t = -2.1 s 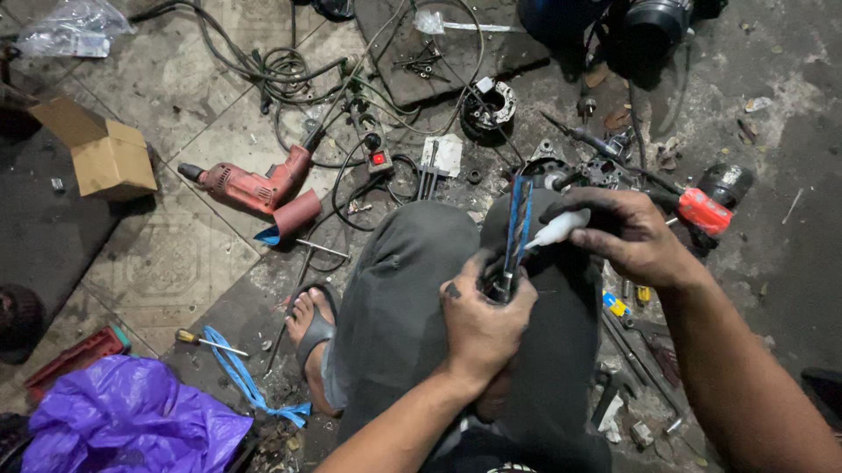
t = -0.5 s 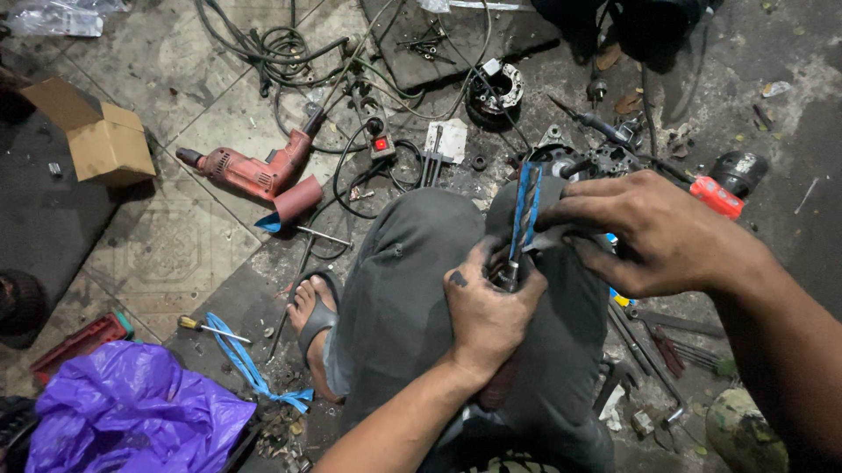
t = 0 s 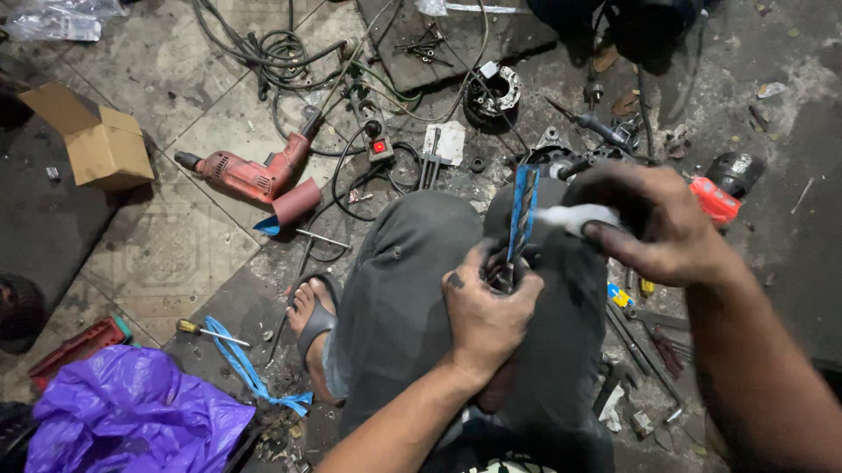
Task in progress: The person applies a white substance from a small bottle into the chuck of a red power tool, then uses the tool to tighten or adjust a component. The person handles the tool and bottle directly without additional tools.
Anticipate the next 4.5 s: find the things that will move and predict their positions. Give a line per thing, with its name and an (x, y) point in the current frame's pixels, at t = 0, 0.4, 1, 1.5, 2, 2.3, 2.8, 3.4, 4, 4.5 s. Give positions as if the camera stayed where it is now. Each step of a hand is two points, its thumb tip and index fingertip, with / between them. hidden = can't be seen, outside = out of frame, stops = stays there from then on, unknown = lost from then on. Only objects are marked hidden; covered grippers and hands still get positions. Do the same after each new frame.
small white glue bottle: (579, 218) (575, 214) (554, 229) (547, 234) (549, 233) (550, 234) (560, 232) (550, 238) (551, 207) (539, 206)
folded blue-backed sandpaper strip: (524, 212) (519, 214) (520, 216) (512, 220) (508, 219) (507, 220) (508, 221) (508, 222) (501, 223) (495, 224)
left hand: (531, 266)/(519, 257) (523, 262)/(516, 249) (521, 268)/(515, 250) (508, 267)/(506, 253) (503, 268)/(506, 259) (507, 266)/(510, 265) (505, 266)/(516, 262) (505, 270)/(513, 274) (502, 267)/(513, 259) (496, 271)/(507, 263)
right hand: (588, 235)/(574, 193) (544, 249)/(528, 208) (521, 261)/(514, 223) (513, 268)/(508, 228) (513, 268)/(509, 235) (508, 268)/(509, 241) (525, 258)/(516, 232) (522, 268)/(514, 240) (523, 230)/(508, 199) (517, 233)/(501, 202)

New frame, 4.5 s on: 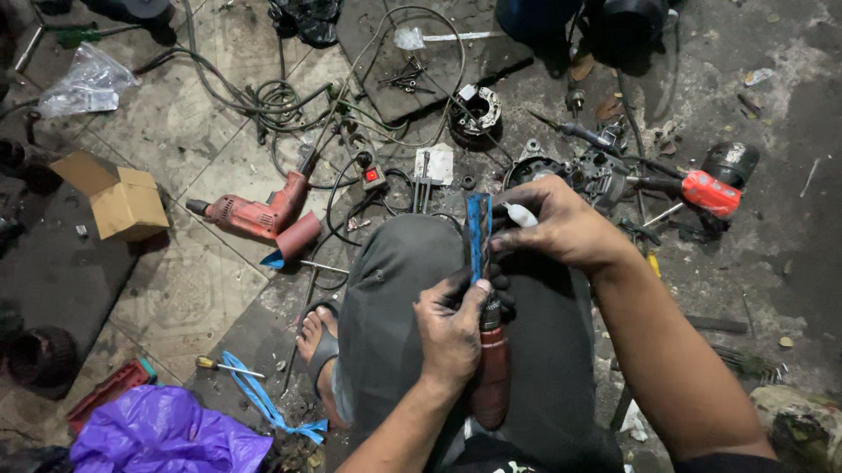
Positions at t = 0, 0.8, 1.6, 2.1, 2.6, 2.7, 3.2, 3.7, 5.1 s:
small white glue bottle: (521, 215) (523, 228) (522, 227) (529, 225) (552, 210) (555, 212) (531, 234) (529, 218) (566, 193)
left hand: (485, 282)/(495, 273) (488, 279)/(492, 274) (392, 252)/(391, 264) (493, 258)/(485, 260) (496, 262)/(491, 265) (499, 262)/(493, 266) (500, 261)/(495, 252) stops
right hand: (502, 243)/(485, 216) (492, 246)/(483, 222) (490, 246)/(479, 222) (498, 244)/(488, 216) (526, 244)/(512, 204) (547, 244)/(525, 194) (552, 250)/(520, 223) (562, 227)/(524, 200) (544, 224)/(528, 187)

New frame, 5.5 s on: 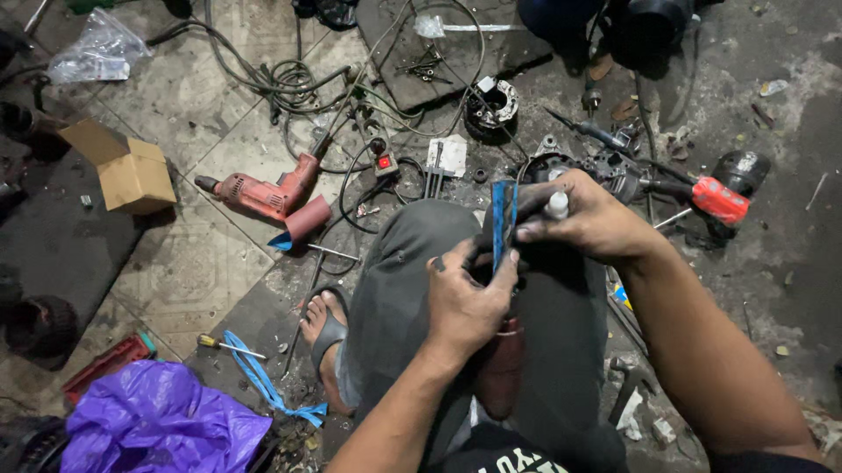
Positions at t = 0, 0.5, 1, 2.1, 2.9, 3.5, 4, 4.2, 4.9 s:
small white glue bottle: (558, 206) (547, 212) (545, 217) (535, 220) (531, 221) (533, 221) (537, 220) (538, 223) (536, 230)
folded blue-backed sandpaper strip: (504, 225) (498, 227) (495, 226) (483, 228) stops
left hand: (514, 253)/(510, 248) (509, 255)/(505, 244) (503, 269)/(503, 259) (490, 275)/(484, 258) (490, 267)/(491, 265) (492, 268)/(496, 269) (495, 267)/(500, 272) (493, 270)/(497, 271) (502, 268)/(499, 275)
right hand: (520, 240)/(507, 226) (505, 245)/(501, 229) (503, 248)/(503, 233) (494, 250)/(490, 232) (492, 253)/(484, 224) (490, 251)/(487, 233) (491, 251)/(484, 224) (493, 252)/(486, 225) (490, 255)/(495, 237)

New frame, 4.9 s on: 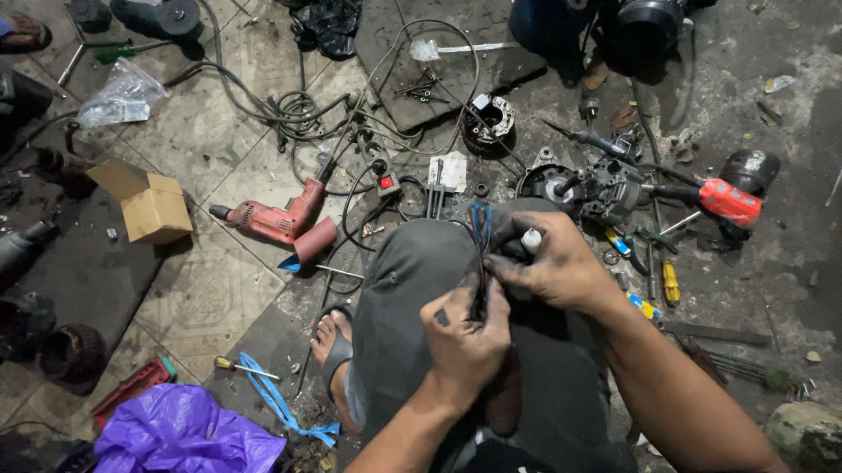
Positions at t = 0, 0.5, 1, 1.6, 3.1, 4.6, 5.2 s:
small white glue bottle: (531, 242) (527, 234) (529, 235) (542, 238) (525, 211) (533, 191) (545, 221)
right hand: (487, 268)/(491, 251) (486, 266)/(486, 250) (487, 266)/(485, 242) (502, 260)/(496, 246) (556, 221)/(525, 197) (502, 231)/(484, 212) (496, 234)/(491, 221)

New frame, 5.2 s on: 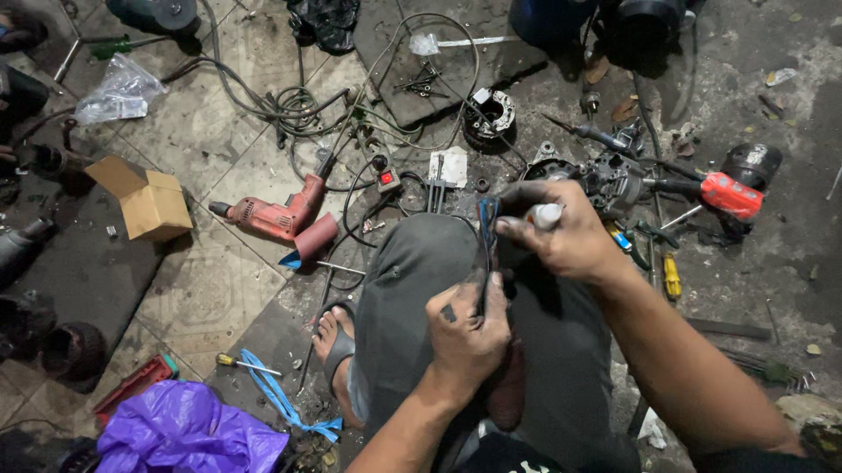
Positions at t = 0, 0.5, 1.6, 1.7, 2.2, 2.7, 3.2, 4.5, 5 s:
small white glue bottle: (547, 215) (544, 227) (545, 231) (545, 231) (545, 225) (551, 222) (527, 256) (531, 285) (545, 273)
left hand: (500, 278)/(504, 281) (499, 279)/(497, 284) (498, 280)/(498, 288) (498, 279)/(495, 284) (502, 279)/(498, 280) (502, 278)/(497, 281) (492, 294)/(500, 261) (502, 277)/(494, 262) (492, 248)/(488, 246)
right hand: (498, 228)/(493, 215) (500, 228)/(499, 219) (505, 229)/(502, 212) (504, 229)/(504, 211) (500, 233)/(503, 217) (504, 231)/(504, 213) (496, 234)/(510, 227) (501, 254)/(496, 234) (519, 259)/(500, 229)

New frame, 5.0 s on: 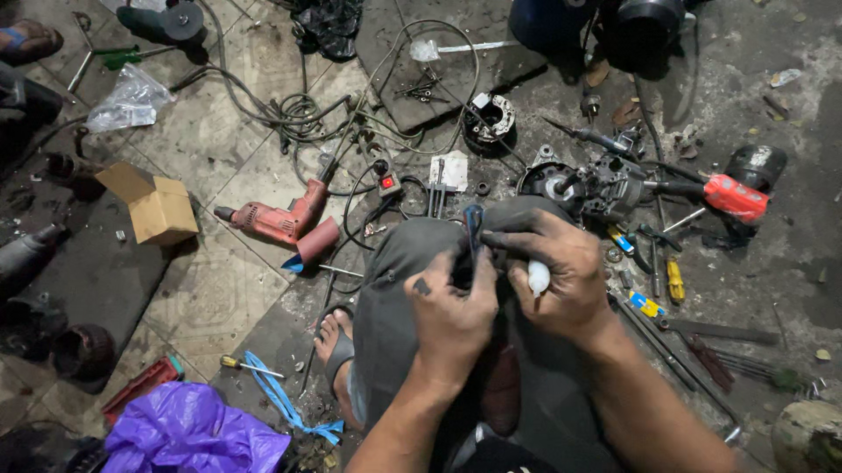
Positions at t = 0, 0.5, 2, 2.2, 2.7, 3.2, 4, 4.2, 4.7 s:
small white glue bottle: (538, 276) (567, 242) (537, 214) (540, 214) (552, 206) (514, 187) (531, 209) stops
left hand: (486, 251)/(483, 249) (487, 240)/(481, 252) (490, 242)/(489, 227) (490, 242)/(488, 225) (490, 243)/(486, 224) (495, 244)/(495, 241) (498, 248)/(496, 248) (496, 246)/(491, 224) (503, 252)/(479, 225)
right hand: (513, 262)/(493, 232) (528, 237)/(512, 212) (541, 223)/(528, 199) (541, 223)/(530, 195) (545, 219)/(536, 185) (497, 214)/(493, 200) (489, 217)/(491, 212) (490, 217)/(494, 211) (486, 217)/(487, 215)

